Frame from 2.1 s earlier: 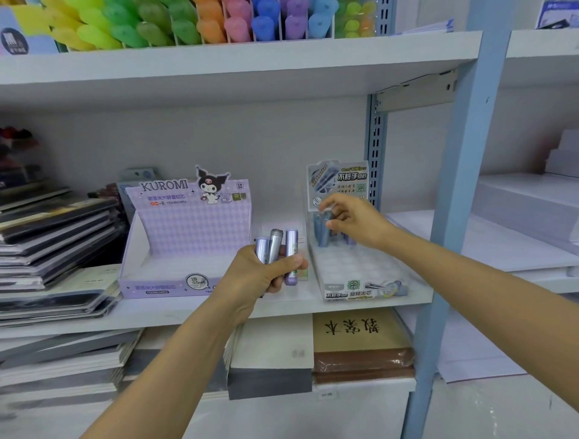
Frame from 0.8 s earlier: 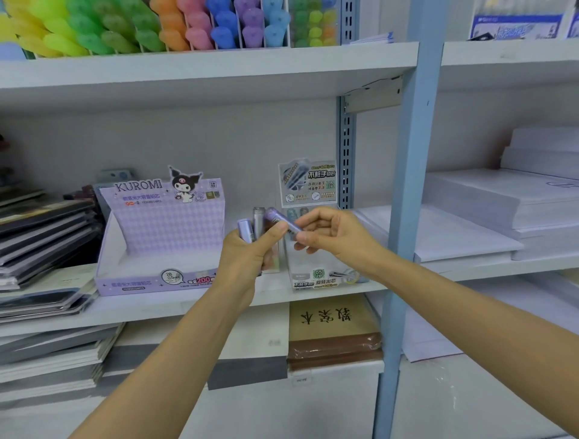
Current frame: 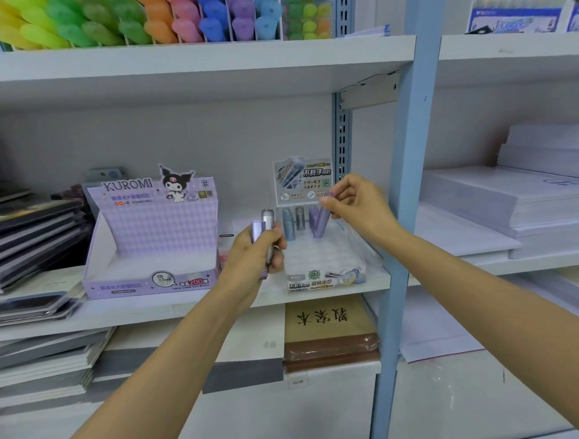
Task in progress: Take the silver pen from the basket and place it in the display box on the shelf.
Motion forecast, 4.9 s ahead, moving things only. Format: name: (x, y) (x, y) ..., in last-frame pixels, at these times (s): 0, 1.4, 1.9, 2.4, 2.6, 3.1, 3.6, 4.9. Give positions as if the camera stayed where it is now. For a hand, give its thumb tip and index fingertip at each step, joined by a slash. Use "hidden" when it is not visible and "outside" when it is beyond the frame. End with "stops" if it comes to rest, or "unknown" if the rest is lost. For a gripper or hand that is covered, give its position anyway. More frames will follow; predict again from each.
purple pen-like lead tube: (322, 218) (319, 230) stops
silver pen-like lead tube: (268, 230) (294, 212) (304, 219) stops
purple pen-like lead tube: (258, 241) (257, 260) (257, 243) (260, 242) (261, 240) (275, 215) (303, 233) (321, 235)
left hand: (278, 228)/(281, 233) (272, 221)/(281, 234) (266, 229)/(278, 232) (273, 242)/(280, 233) (273, 243)/(282, 237) (280, 237)/(281, 229) (298, 227)/(299, 220) (312, 291)/(316, 258)
right hand: (321, 199)/(331, 196) (310, 195)/(305, 187) (302, 205)/(300, 197) (298, 213)/(299, 211) (298, 198)/(297, 200) (297, 211)/(296, 202) (300, 216)/(294, 206) (325, 228)/(321, 220)

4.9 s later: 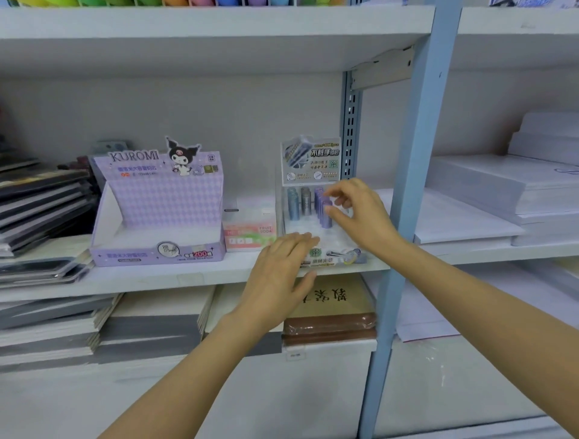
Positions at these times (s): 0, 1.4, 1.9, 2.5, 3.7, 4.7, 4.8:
purple pen-like lead tube: hidden outside outside outside (163, 376) (243, 244) (245, 239)
purple pen-like lead tube: hidden hidden hidden hidden (173, 370) (251, 251) (253, 245)
silver pen-like lead tube: hidden hidden hidden hidden (185, 383) (258, 241) (260, 235)
blue pen-like lead tube: hidden hidden hidden hidden (220, 360) (301, 195) (298, 202)
left hand: (314, 267)/(319, 235) outside outside outside (198, 357)/(198, 356) (266, 231)/(267, 231) (267, 225)/(269, 225)
right hand: (329, 206)/(326, 199) outside outside outside (216, 373)/(224, 377) (309, 182)/(310, 177) (303, 189)/(304, 183)

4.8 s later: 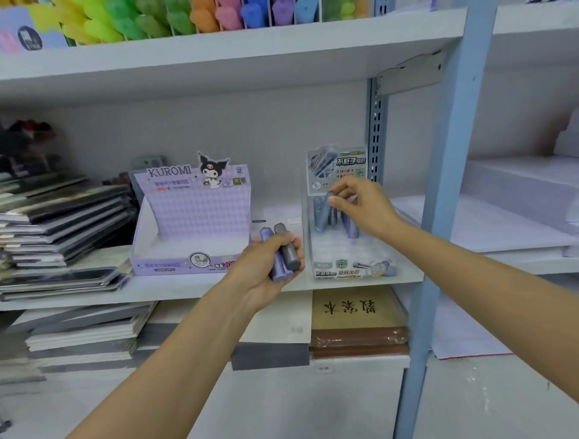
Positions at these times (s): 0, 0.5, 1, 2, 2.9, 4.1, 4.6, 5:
purple pen-like lead tube: (272, 250) (271, 252) (287, 239) (279, 226) (282, 233) (309, 245) (312, 247) (318, 242)
purple pen-like lead tube: (280, 256) (280, 247) (294, 232) (286, 217) (297, 223) (359, 221) (356, 227) (356, 229)
silver pen-like lead tube: (287, 246) (291, 242) (304, 244) (334, 196) (333, 213) stops
left hand: (294, 237)/(296, 236) (293, 228)/(300, 229) (309, 230)/(313, 227) (302, 225)/(303, 214) (304, 224)/(307, 226) (311, 220)/(321, 217) (319, 237)/(322, 223) (323, 237)/(324, 225)
right hand: (329, 199)/(330, 193) (316, 212)/(318, 203) (295, 222)/(301, 219) (345, 180)/(346, 169) (331, 205)/(334, 196) (357, 206)/(353, 198) (351, 220)/(353, 211) (356, 200)/(353, 193)

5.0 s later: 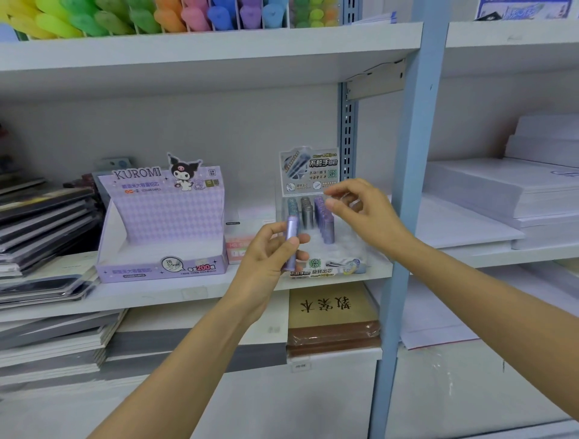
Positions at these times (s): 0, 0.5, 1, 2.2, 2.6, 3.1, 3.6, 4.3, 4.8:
purple pen-like lead tube: (291, 243) (335, 217) (330, 233) hidden hidden hidden hidden hidden hidden
left hand: (296, 237)/(297, 226) (316, 274)/(318, 247) (312, 286)/(320, 254) outside outside outside outside outside outside
right hand: (328, 201)/(325, 194) (335, 200)/(331, 197) (324, 228)/(321, 214) outside outside outside outside outside outside

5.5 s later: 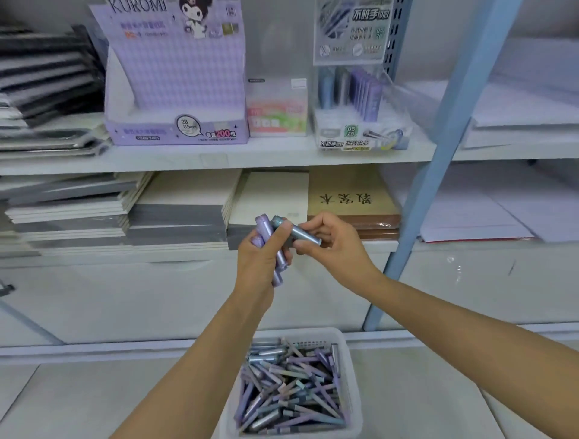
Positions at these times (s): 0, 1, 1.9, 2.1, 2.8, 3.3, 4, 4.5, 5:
blue pen-like lead tube: (298, 233) (354, 113) (330, 86) (331, 90) (328, 84) stops
purple pen-like lead tube: (267, 262) (296, 163) (262, 140) (263, 139) (296, 131) (302, 138) (309, 133) (324, 139) (322, 112)
purple pen-like lead tube: (271, 240) (312, 154) (287, 126) (289, 127) (346, 91) (382, 100) (362, 112) stops
purple pen-like lead tube: hidden (304, 141) (271, 117) (273, 116) (308, 112) (320, 110) (341, 107) (376, 90) (404, 95)
left hand: (289, 223)/(285, 234) (346, 142)/(338, 142) (306, 107)/(292, 123) (308, 110)/(295, 121) (329, 88)/(340, 98) (335, 86)/(342, 80) (360, 86)/(351, 104) (373, 88)/(381, 102) (340, 95)/(350, 103)
right hand: (295, 245)/(302, 233) (361, 88)/(358, 67) (331, 76)/(329, 56) (331, 74)/(329, 70) (367, 52)/(361, 45) (389, 73)/(382, 64) (386, 63)/(377, 58) (403, 51)/(391, 32) (423, 63)/(416, 67)

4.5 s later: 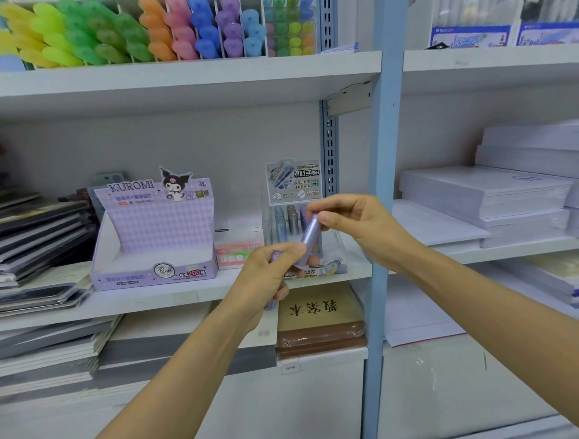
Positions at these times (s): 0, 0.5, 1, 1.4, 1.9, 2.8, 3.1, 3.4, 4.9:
purple pen-like lead tube: (272, 281) (272, 255) (251, 255) (256, 248) (261, 239) (272, 237) (298, 199) (315, 202) hidden
purple pen-like lead tube: (308, 241) (334, 235) (326, 223) (319, 203) (315, 211) (313, 214) (312, 214) (311, 215) hidden
left hand: (303, 243)/(313, 248) (284, 242)/(293, 246) (261, 235)/(270, 247) (260, 237)/(270, 235) (266, 229)/(270, 223) (283, 227)/(281, 220) (283, 235)/(276, 222) (294, 274)/(295, 244) (235, 381)/(237, 361)
right hand: (319, 218)/(309, 207) (341, 215)/(337, 217) (336, 204)/(331, 206) (324, 191)/(321, 184) (317, 202)/(310, 199) (269, 215)/(271, 208) (307, 187)/(303, 176) (324, 190)/(315, 183) (234, 359)/(234, 365)

